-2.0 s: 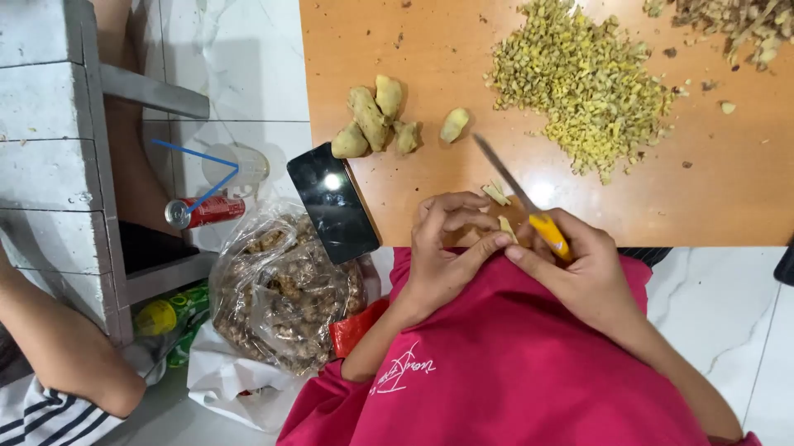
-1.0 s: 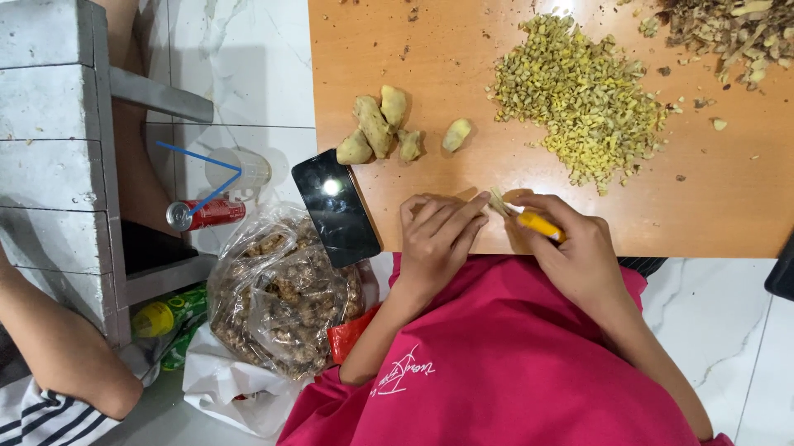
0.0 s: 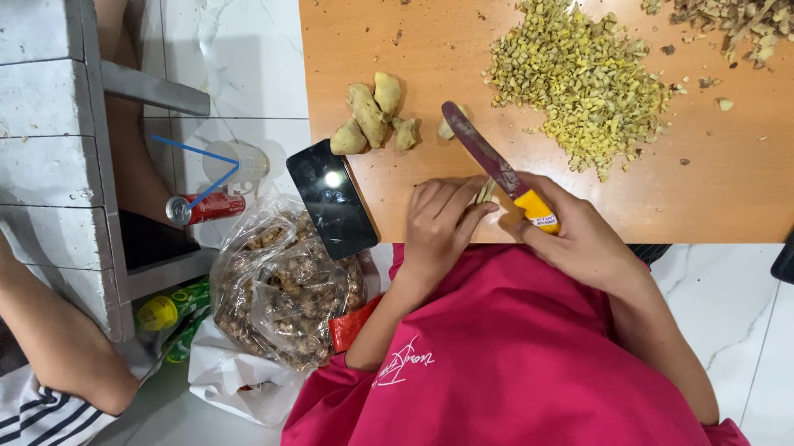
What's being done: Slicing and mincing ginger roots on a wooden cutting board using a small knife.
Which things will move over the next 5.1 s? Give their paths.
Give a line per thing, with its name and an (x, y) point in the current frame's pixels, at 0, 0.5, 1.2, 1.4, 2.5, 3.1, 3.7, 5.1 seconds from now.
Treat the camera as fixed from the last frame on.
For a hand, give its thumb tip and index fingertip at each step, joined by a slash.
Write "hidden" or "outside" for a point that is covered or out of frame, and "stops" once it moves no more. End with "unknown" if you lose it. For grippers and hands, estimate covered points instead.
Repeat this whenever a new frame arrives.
small knife with yellow handle: (506, 177) (510, 185) (501, 183) (497, 186) (545, 219) (542, 218) (535, 220) (528, 213)
bunch of thin ginger slices: (486, 191) (491, 190) (484, 195) (483, 198) (514, 181) (512, 179) (504, 182) (512, 175)
left hand: (500, 202)/(486, 178) (492, 192)/(488, 179) (487, 201)/(479, 186) (489, 202)/(482, 187) (502, 191)/(504, 179) (502, 189)/(504, 174) (504, 188)/(500, 175) (513, 183)/(503, 185)
right hand: (524, 223)/(508, 176) (521, 232)/(508, 176) (508, 235)/(501, 175) (506, 236)/(500, 176) (568, 260)/(584, 237) (565, 259)/(579, 246) (558, 259)/(571, 238) (554, 259)/(572, 260)

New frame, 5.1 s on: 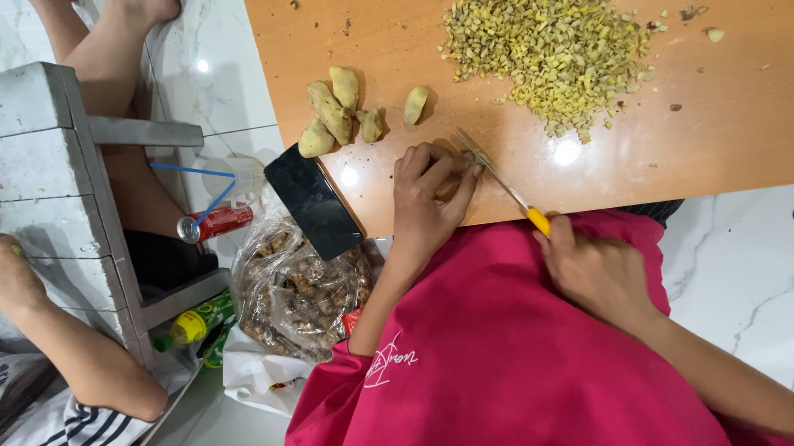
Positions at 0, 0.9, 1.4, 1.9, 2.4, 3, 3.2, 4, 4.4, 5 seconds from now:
bunch of thin ginger slices: (473, 159) (469, 162) (470, 163) (465, 163) (464, 163) (465, 163) (465, 164) (463, 164) (461, 164) (457, 166)
left hand: (479, 166)/(469, 170) (476, 172)/(466, 152) (478, 173)/(469, 155) (469, 172)/(462, 155) (470, 170)/(464, 155) (471, 169)/(463, 156) (470, 170)/(464, 156) (475, 168)/(467, 171) (465, 172)/(459, 174) (460, 176)/(457, 164)
right hand: (544, 236)/(565, 234) (556, 238)/(578, 227) (556, 240)/(574, 227) (551, 242)/(572, 230) (546, 239)/(566, 229) (555, 234)/(580, 224) (556, 234)/(579, 225) (533, 228)/(551, 213) (560, 236)/(582, 215) (542, 243)/(558, 219)

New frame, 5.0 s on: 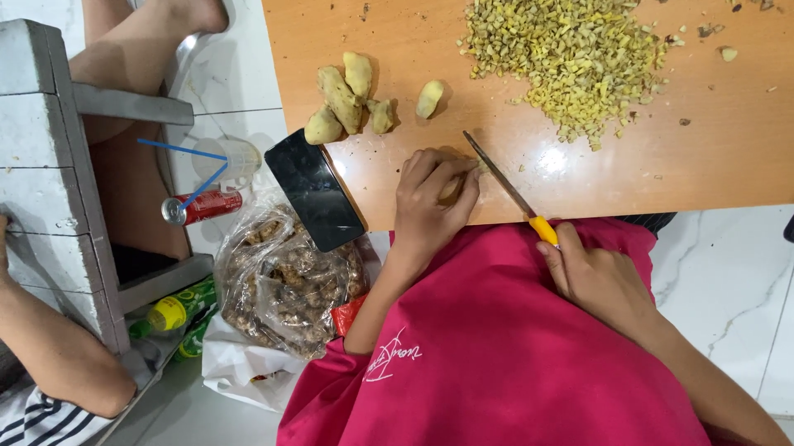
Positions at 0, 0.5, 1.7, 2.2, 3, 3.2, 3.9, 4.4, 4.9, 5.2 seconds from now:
small knife with yellow handle: (516, 196) (511, 195) (511, 189) (504, 188) (536, 178) (549, 193) (553, 192) (534, 194) stops
bunch of thin ginger slices: (475, 165) (479, 161) (478, 163) (473, 159) (473, 158) (478, 155) (492, 159) (499, 162) stops
left hand: (476, 175)/(476, 162) (477, 173)/(477, 163) (490, 178)/(469, 146) (475, 163)/(472, 154) (472, 167)/(471, 146) (475, 167)/(479, 147) (486, 169)/(487, 153) (493, 171)/(494, 161) stops
right hand: (546, 248)/(563, 226) (539, 241)/(560, 214) (540, 237)/(559, 218) (529, 237)/(544, 219) (556, 232)/(582, 215) (578, 246)/(602, 244) (580, 249)/(594, 242) (561, 246)/(577, 245) (564, 244)/(583, 240) (562, 246)/(579, 237)

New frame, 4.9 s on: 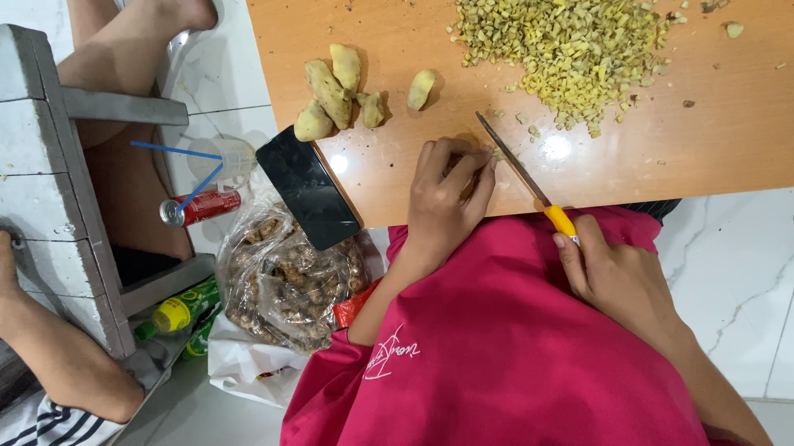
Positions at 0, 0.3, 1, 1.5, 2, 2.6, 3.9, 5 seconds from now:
small knife with yellow handle: (531, 185) (530, 187) (524, 185) (516, 178) (538, 173) (526, 182) (532, 172) (511, 174)
right hand: (565, 236)/(584, 231) (563, 238)/(581, 228) (554, 238)/(574, 217) (538, 225)/(564, 201) (563, 230)/(591, 219) (554, 234)/(577, 220) (564, 224)/(586, 219) (536, 224)/(553, 206)

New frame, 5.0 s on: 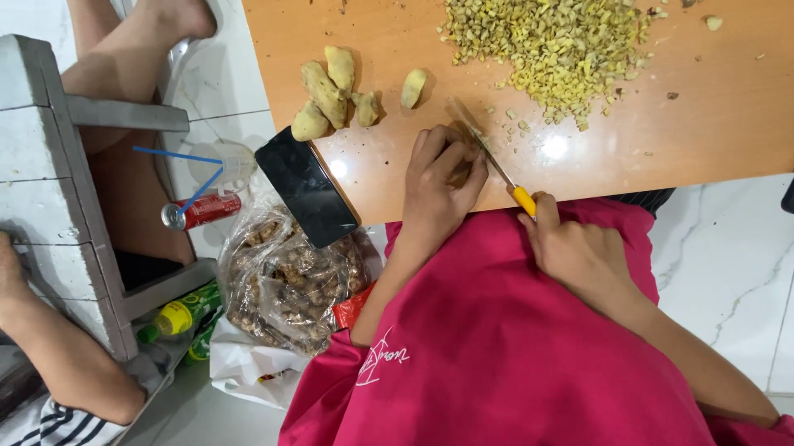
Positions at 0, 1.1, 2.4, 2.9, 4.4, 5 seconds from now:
small knife with yellow handle: (500, 171) (510, 171) (506, 178) (507, 181) (487, 148) (489, 149)
left hand: (480, 153)/(475, 164) (472, 152)/(466, 151) (467, 152)/(463, 142) (466, 155)/(466, 147) (624, 208)/(649, 127) (621, 210)/(637, 128)
right hand: (525, 220)/(542, 202) (540, 221)/(556, 199) (535, 232)/(554, 218) (534, 230)/(556, 223) (567, 220)/(591, 235) (564, 219)/(586, 235)

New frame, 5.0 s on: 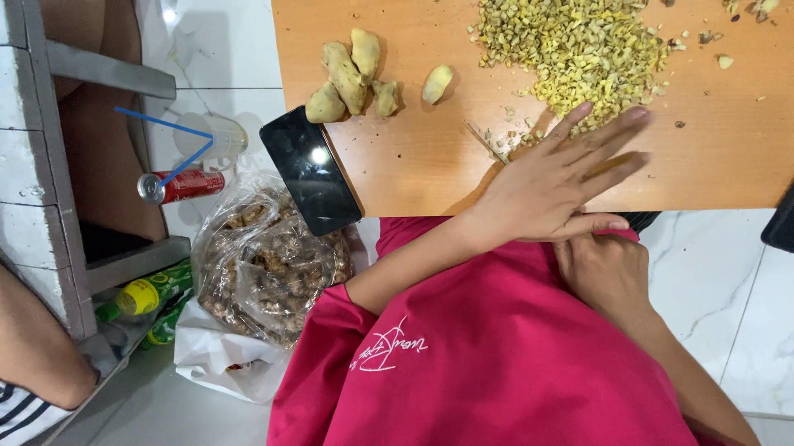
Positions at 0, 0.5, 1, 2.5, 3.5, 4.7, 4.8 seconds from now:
small knife with yellow handle: (499, 155) (526, 192) (582, 196) (701, 190) (787, 140) (721, 257) (734, 260)
left hand: (628, 223)/(649, 148) (593, 293)/(576, 268) (466, 192)/(473, 185) (611, 177)/(588, 73) (437, 132)/(468, 93) (608, 212)/(623, 199) (597, 209)/(608, 204)
right hand: (564, 229)/(582, 246) (580, 258)/(579, 244) (606, 220)/(625, 228) (729, 252)/(781, 240) (779, 208)/(793, 202) (614, 212)/(633, 195) (607, 219)/(629, 195)

